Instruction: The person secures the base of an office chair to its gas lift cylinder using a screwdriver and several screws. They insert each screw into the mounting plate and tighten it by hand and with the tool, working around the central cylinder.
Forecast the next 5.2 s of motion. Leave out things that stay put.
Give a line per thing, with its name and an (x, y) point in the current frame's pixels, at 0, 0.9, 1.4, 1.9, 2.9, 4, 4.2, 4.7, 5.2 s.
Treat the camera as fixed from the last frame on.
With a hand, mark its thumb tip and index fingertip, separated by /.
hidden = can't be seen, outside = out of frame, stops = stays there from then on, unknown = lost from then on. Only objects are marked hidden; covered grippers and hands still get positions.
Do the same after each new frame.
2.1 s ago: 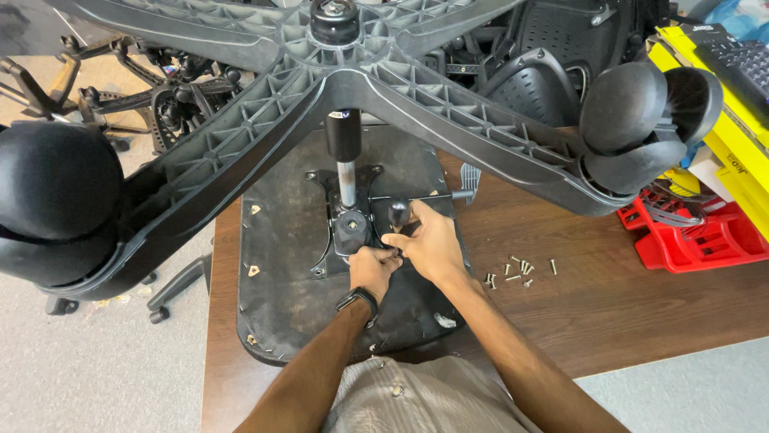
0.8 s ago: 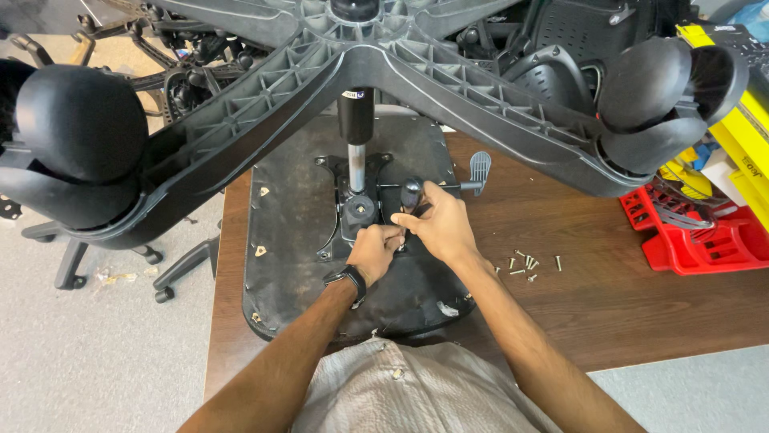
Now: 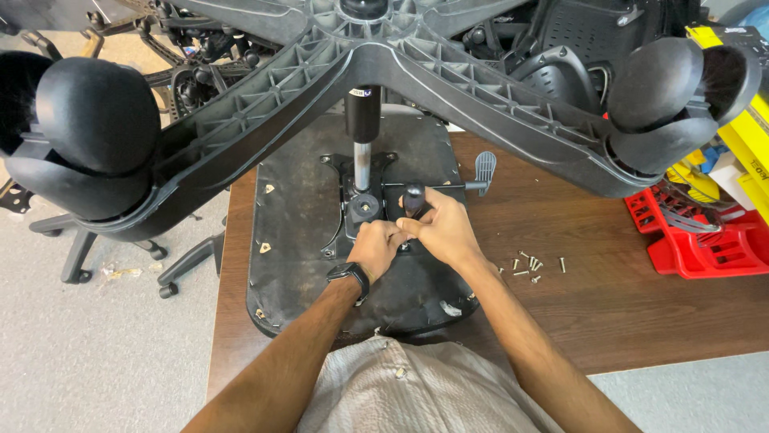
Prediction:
left hand: (410, 234)/(405, 236) (408, 233)/(410, 231) (408, 231)/(411, 230) (411, 231)/(408, 230) (405, 235)/(405, 236) (401, 239)/(398, 240) (398, 240)/(400, 239) (399, 246)/(400, 241) (400, 247)/(400, 243)

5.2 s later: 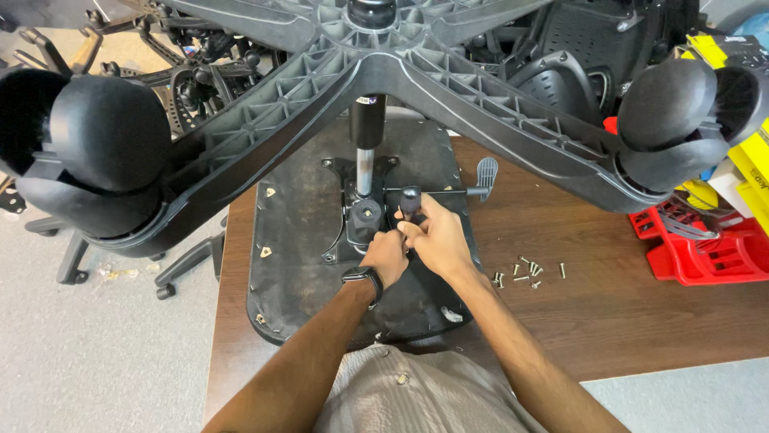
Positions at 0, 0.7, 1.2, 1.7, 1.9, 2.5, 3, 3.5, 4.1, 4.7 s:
right hand: (400, 225)/(404, 211) (397, 222)/(419, 215) (398, 223)/(415, 213) (394, 224)/(419, 218) (397, 226)/(405, 215) (395, 226)/(400, 224) (399, 224)/(404, 208) (390, 227)/(407, 213) (398, 224)/(410, 214) (393, 223)/(401, 221)

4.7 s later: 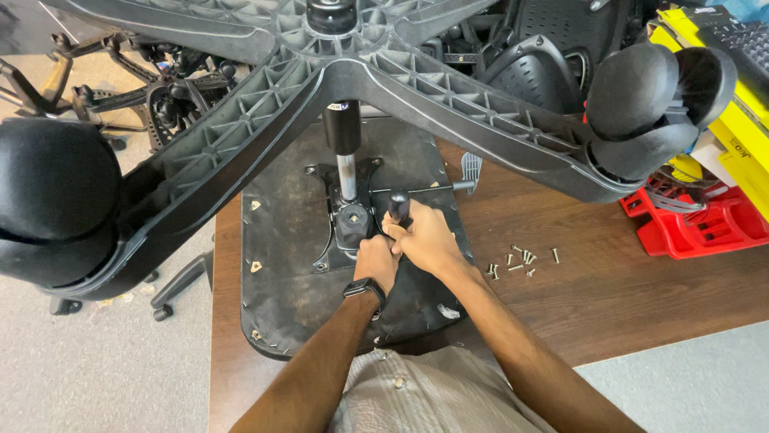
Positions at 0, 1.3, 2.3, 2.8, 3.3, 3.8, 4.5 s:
right hand: (382, 229)/(390, 226) (387, 230)/(405, 223) (385, 234)/(403, 225) (387, 235)/(409, 225) (392, 237)/(402, 227) (393, 236)/(394, 223) (389, 233)/(405, 224)

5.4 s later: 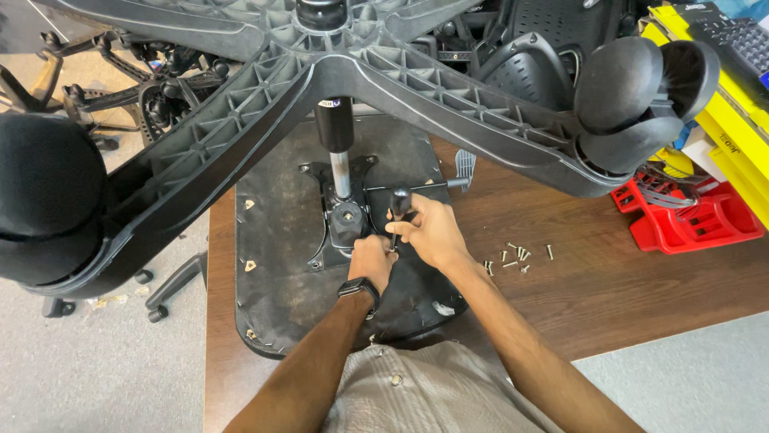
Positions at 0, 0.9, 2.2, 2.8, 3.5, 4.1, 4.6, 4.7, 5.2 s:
black-handled screwdriver: (399, 209) (392, 212) (392, 212) (387, 209) (383, 214) (390, 214) (386, 219) stops
right hand: (388, 228)/(394, 216) (379, 230)/(382, 221) (378, 234)/(397, 224) (381, 233)/(383, 219) (378, 232)/(397, 219) (376, 232)/(399, 211) (381, 239)/(397, 228) stops

